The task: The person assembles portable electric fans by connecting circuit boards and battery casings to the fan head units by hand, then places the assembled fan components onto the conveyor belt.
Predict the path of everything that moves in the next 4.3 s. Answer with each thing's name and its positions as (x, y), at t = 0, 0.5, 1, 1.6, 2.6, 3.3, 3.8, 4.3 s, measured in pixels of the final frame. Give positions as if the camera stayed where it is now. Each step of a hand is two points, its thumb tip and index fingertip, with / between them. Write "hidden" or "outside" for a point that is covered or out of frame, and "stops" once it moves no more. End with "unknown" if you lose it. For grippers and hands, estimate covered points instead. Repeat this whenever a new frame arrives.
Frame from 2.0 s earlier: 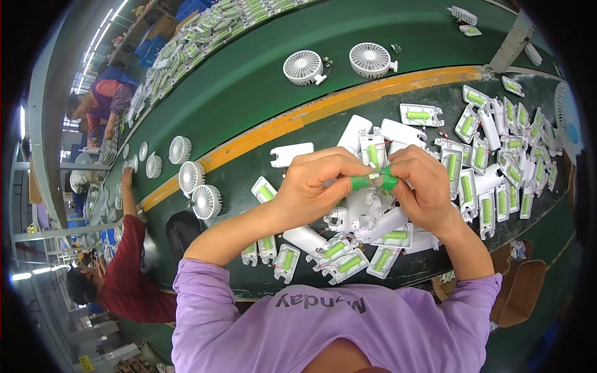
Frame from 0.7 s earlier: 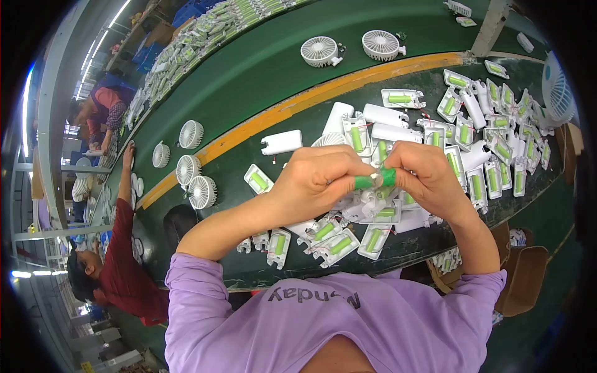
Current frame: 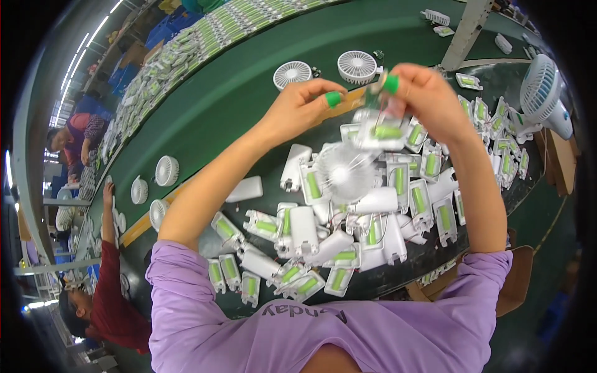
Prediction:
white fan head with circuit board: (345, 171) (433, 41) (433, 41) (433, 41) (433, 41) (433, 41) (433, 41) hidden
white casing with green battery: (382, 133) (426, 59) (426, 59) (426, 59) (426, 59) (426, 59) (426, 59) hidden
white fan head with circuit board: (357, 66) (335, 60) (240, 120) (251, 139) (348, 289) (263, 308) (270, 305) (310, 142)
white casing with green battery: hidden hidden hidden (472, 167) (369, 300) (316, 312) (326, 300) (340, 70)
left hand: (340, 105)/(346, 100) (373, 80)/(371, 65) (263, 100)/(262, 90) (236, 112)/(238, 104) (307, 206)/(317, 185) (298, 268)/(312, 257) (304, 263)/(313, 259) (288, 124)/(290, 107)
right hand: (387, 81)/(391, 96) (440, 70)/(438, 62) (476, 135)/(475, 128) (484, 139)/(476, 135) (366, 246)/(363, 232) (347, 268)/(347, 260) (339, 258)/(347, 252) (345, 47)/(352, 60)

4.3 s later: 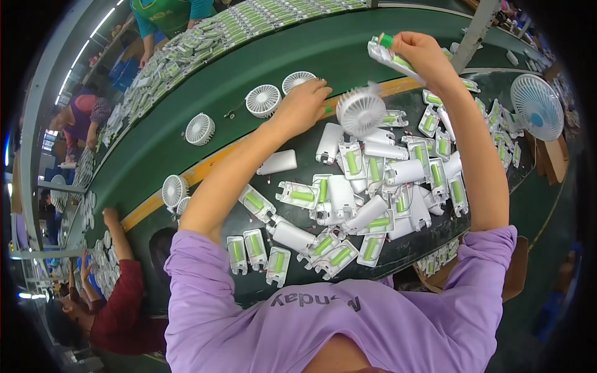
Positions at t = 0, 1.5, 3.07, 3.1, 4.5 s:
white fan head with circuit board: (360, 111) (438, 56) stops
white casing with green battery: (392, 58) (417, 66) stops
white fan head with circuit board: (298, 85) (286, 182) (285, 201) (292, 207) (338, 220)
white casing with green battery: hidden hidden (388, 170) (388, 175) (390, 191)
left hand: (323, 105)/(326, 91) (298, 122)/(299, 112) (296, 140)/(298, 130) (305, 143)/(308, 133) (365, 172)/(373, 169)
right hand: (386, 45)/(388, 56) (414, 116)/(413, 115) (383, 135)/(373, 126) (382, 139)/(371, 127) (393, 170)/(397, 166)

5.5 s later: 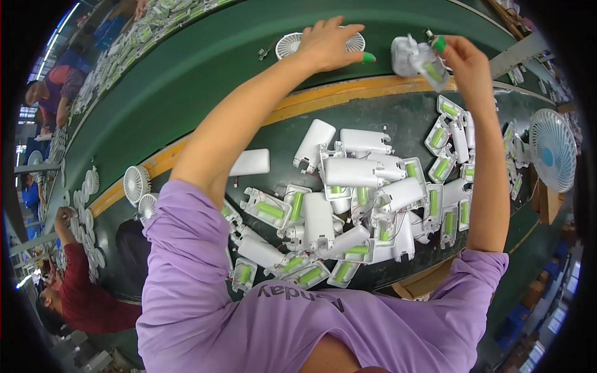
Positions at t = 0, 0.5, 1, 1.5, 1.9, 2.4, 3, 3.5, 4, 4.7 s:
white fan head with circuit board: (408, 56) (454, 44) stops
white casing with green battery: (433, 72) (414, 63) (414, 63) (414, 63) (414, 63) (414, 63) (414, 63) (414, 63) (414, 63) hidden
white fan head with circuit board: (349, 43) (277, 65) (192, 117) (277, 180) (285, 225) (281, 221) (293, 248) (302, 266) (302, 229) (405, 40)
white casing with green battery: (366, 142) (366, 142) (375, 133) (335, 196) (334, 238) (335, 211) (353, 245) (349, 254) (368, 230) (417, 62)
white fan head with circuit board: (291, 47) (291, 47) (291, 47) (291, 47) (291, 47) (291, 47) (291, 47) (291, 47) (291, 47) (337, 21)
left hand: (363, 57)/(357, 27) (324, 66)/(315, 52) (238, 106)/(239, 97) (274, 143)/(285, 123) (306, 193)/(315, 155) (307, 180)/(306, 162) (334, 200)/(346, 188) (339, 220)/(354, 214) (351, 186)/(362, 182) (362, 43)/(362, 25)
right hand: (439, 46)/(438, 45) (386, 125)/(391, 125) (396, 111)/(391, 103) (341, 170)/(330, 157) (346, 203)/(336, 181) (357, 183)/(348, 172) (371, 190)/(369, 185) (375, 212)/(382, 202) (375, 174)/(386, 171) (431, 43)/(429, 44)

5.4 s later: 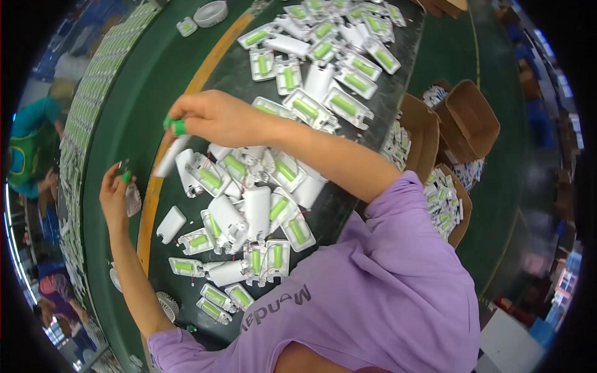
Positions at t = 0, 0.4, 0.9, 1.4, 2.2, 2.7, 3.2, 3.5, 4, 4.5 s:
white fan head with circuit board: (132, 199) (134, 181) (177, 225) (170, 260) (175, 284) (180, 282) (188, 286) (189, 283) (192, 283) (193, 245)
white casing with green battery: (172, 156) (198, 191) (208, 239) (182, 246) (175, 291) (178, 300) (175, 296) (179, 300) (179, 304) (163, 242)
left hand: (126, 176)/(121, 163) (108, 201)/(101, 188) (146, 223)/(140, 202) (156, 221)/(139, 198) (161, 238)/(156, 222) (164, 236)/(161, 221) (171, 243)/(171, 228) (170, 239)/(171, 226) (173, 246)/(177, 236) (154, 202)/(156, 189)
right hand: (183, 128)/(177, 125) (174, 167)/(159, 149) (199, 173)/(192, 166) (196, 184)/(183, 169) (184, 217)/(164, 203) (183, 220)/(170, 212) (188, 212)/(179, 204) (186, 218)/(182, 210) (189, 220)/(189, 212) (161, 176)/(169, 167)

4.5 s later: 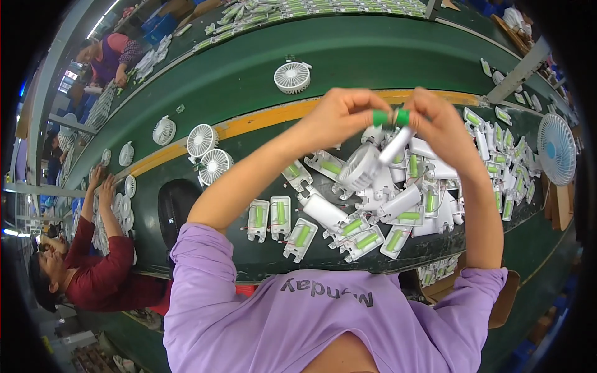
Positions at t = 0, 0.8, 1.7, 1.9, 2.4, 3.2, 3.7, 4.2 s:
white fan head with circuit board: (359, 168) (468, 68) stops
white casing with green battery: (396, 145) (450, 82) stops
white fan head with circuit board: (292, 77) (269, 90) (350, 145) (352, 165) (357, 163) (357, 170) (351, 171) (340, 154)
white casing with green battery: hidden (396, 154) (400, 148) (379, 146) (385, 173) (381, 168) (374, 173) (352, 161)
left hand: (379, 117)/(386, 114) (299, 88)/(300, 77) (347, 117)/(343, 101) (359, 128)/(356, 113) (361, 134)/(361, 120) (361, 146)/(367, 141) (355, 141)/(364, 142) (333, 124)/(340, 123)
right hand: (408, 117)/(415, 120) (400, 135)/(402, 132) (401, 121)/(398, 112) (395, 129)/(392, 118) (390, 136)/(385, 127) (395, 144)/(399, 136) (383, 143)/(389, 134) (358, 125)/(355, 119)

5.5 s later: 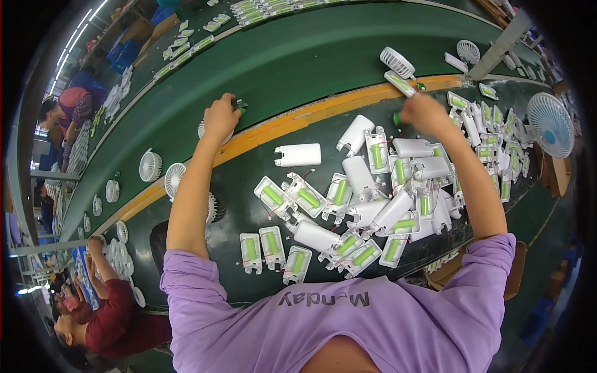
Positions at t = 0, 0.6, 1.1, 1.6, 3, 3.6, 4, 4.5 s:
white fan head with circuit board: (212, 130) (287, 123) (351, 230) (352, 235) (307, 103) (363, 48) stops
white casing with green battery: (412, 147) (418, 152) (388, 183) (382, 205) (351, 72) (361, 64) stops
white fan head with circuit board: (150, 165) (150, 165) (150, 165) (150, 165) (150, 165) (185, 141) (206, 143) (305, 248)
white casing with green battery: hidden hidden hidden hidden (398, 141) (398, 141) (385, 126) (368, 159)
left hand: (238, 109)/(233, 98) (273, 104)/(278, 92) (353, 162)/(356, 149) (355, 180)/(360, 169) (225, 116)/(210, 101) (219, 119)/(209, 115) (236, 124)/(238, 117) (294, 128)/(296, 111)
right hand: (407, 112)/(410, 107) (415, 112)/(409, 112) (393, 155)/(384, 144) (384, 170)/(379, 154) (341, 43)/(339, 45) (415, 127)/(421, 130) (382, 114)/(380, 105) (363, 123)/(355, 113)

